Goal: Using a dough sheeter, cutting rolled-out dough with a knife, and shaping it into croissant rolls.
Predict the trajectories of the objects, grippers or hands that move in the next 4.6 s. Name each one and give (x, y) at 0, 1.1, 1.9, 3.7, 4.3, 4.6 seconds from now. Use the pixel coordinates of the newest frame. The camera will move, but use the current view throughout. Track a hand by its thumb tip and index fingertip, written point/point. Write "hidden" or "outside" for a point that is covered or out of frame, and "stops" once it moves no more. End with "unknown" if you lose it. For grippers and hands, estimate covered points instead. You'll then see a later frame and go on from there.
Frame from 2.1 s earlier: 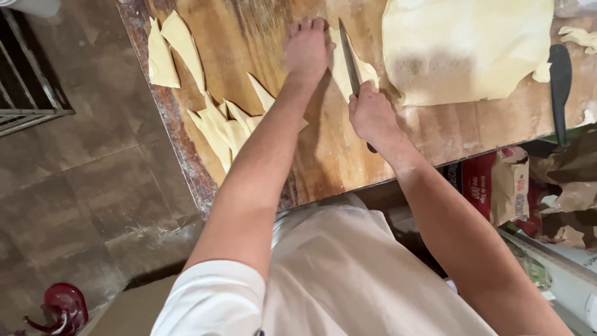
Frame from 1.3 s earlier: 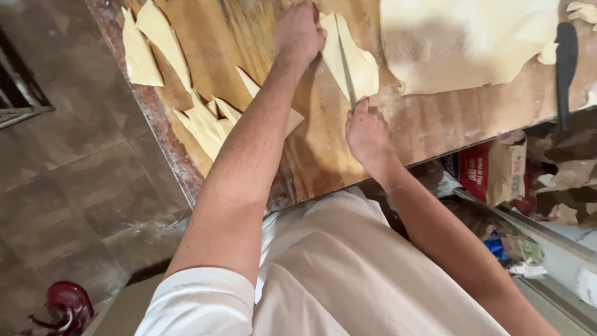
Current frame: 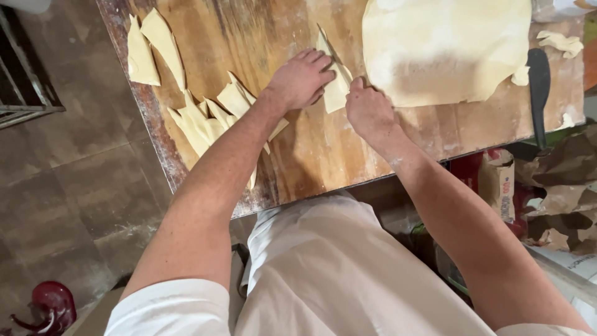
kitchen knife with dark handle: (338, 61) (399, 92) (445, 218) (458, 89) (434, 88) (434, 88)
dough triangle: (141, 56) (141, 56) (141, 56) (146, 47) (123, 48) (122, 36)
small dough scrap: (326, 47) (346, 74) (518, 56) hidden hidden hidden
left hand: (320, 95)/(329, 77) (334, 83)/(350, 60) (500, 55)/(512, 46) (155, 73)/(145, 72) (119, 55)/(105, 47) (115, 43)/(101, 29)
right hand: (348, 96)/(359, 91) (392, 132)/(404, 122) (442, 233)/(441, 240) (453, 32)/(472, 15) (170, 54)/(153, 26) (146, 28)/(152, 28)

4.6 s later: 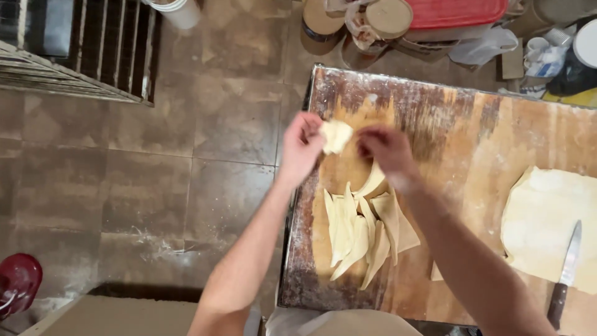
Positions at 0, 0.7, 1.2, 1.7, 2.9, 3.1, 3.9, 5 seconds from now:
dough triangle: (334, 136) (310, 93) (329, 88) stops
dough triangle: hidden (381, 116) (357, 82) stops
dough triangle: (375, 177) (375, 177) (375, 177) (392, 151) (323, 112) stops
dough triangle: hidden hidden hidden hidden hidden (340, 236) (357, 233) (352, 131)
dough triangle: hidden hidden hidden hidden hidden hidden (321, 258) (331, 130)
left hand: (325, 140)/(325, 128) (312, 92)/(324, 71) (378, 136)/(380, 129) (385, 151)/(387, 144) (330, 211)/(328, 192) (331, 225)/(327, 205) (330, 255)/(324, 239) (344, 115)/(343, 93)
right hand: (357, 140)/(354, 136) (384, 110)/(385, 109) (389, 137)/(391, 132) (406, 160)/(398, 154) (339, 184)/(338, 169) (354, 214)/(350, 205) (385, 238)/(378, 223) (359, 126)/(347, 114)

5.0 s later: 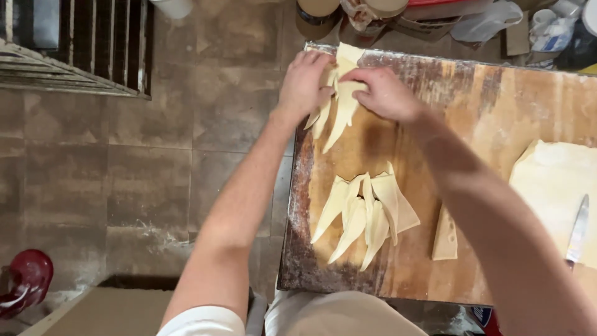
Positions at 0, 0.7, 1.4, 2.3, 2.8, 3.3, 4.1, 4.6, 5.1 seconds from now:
dough triangle: (445, 238) (445, 238) (445, 238) (445, 238) (473, 245) (413, 206) (341, 124) stops
dough triangle: (331, 207) (329, 214) (282, 146) (324, 116) (324, 116) (324, 116) hidden hidden hidden
dough triangle: hidden hidden (345, 156) (344, 121) (344, 121) (344, 121) hidden hidden hidden
dough triangle: hidden hidden hidden (358, 230) (385, 217) (333, 201) (321, 124) stops
dough triangle: hidden hidden hidden hidden hidden hidden (406, 197) (416, 202) (295, 150)
left hand: (336, 90)/(334, 67) (335, 181)/(345, 170) (256, 136)/(259, 126) (347, 201)/(348, 188) (395, 229)/(371, 199) (315, 210)/(316, 198) (362, 180)/(365, 174) (417, 216)/(409, 201) (263, 144)/(276, 138)
right hand: (352, 102)/(339, 90) (342, 203)/(353, 183) (363, 163)/(371, 157) (456, 221)/(465, 218) (471, 251)/(482, 247) (450, 206)/(434, 205) (405, 170)/(412, 164) (431, 214)/(438, 202) (464, 172)/(476, 147)

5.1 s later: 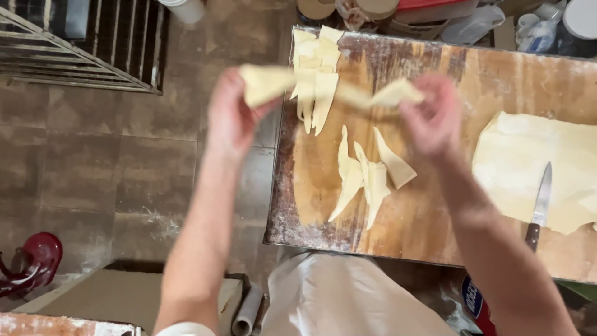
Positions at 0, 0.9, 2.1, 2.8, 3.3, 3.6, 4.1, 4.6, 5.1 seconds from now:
dough triangle: (266, 83) (304, 86) (297, 97) hidden hidden hidden hidden hidden hidden
dough triangle: (396, 93) (324, 84) (324, 84) (324, 84) (324, 84) (324, 84) hidden hidden hidden
dough triangle: (396, 163) (396, 163) (361, 109) (317, 115) (317, 115) (317, 115) (317, 115) hidden hidden
dough triangle: hidden hidden (242, 93) (298, 109) (298, 109) (298, 109) (298, 109) hidden hidden
dough triangle: hidden hidden hidden (373, 187) (368, 200) (334, 194) (271, 144) (285, 132) (299, 122)
dough triangle: hidden hidden hidden hidden hidden hidden (346, 147) (328, 133) (319, 121)
left hand: (237, 70)/(249, 70) (331, 137)/(336, 103) (250, 85)/(251, 73) (369, 174)/(371, 158) (365, 199)/(359, 192) (327, 191)/(321, 187) (239, 139)/(247, 135) (292, 112)/(290, 102) (362, 196)/(365, 187)
right hand: (406, 104)/(414, 82) (402, 146)/(409, 133) (360, 112)/(356, 101) (380, 180)/(384, 160) (373, 201)/(382, 195) (342, 205)/(343, 189) (349, 146)/(357, 136) (327, 118)/(326, 111) (380, 201)/(390, 186)

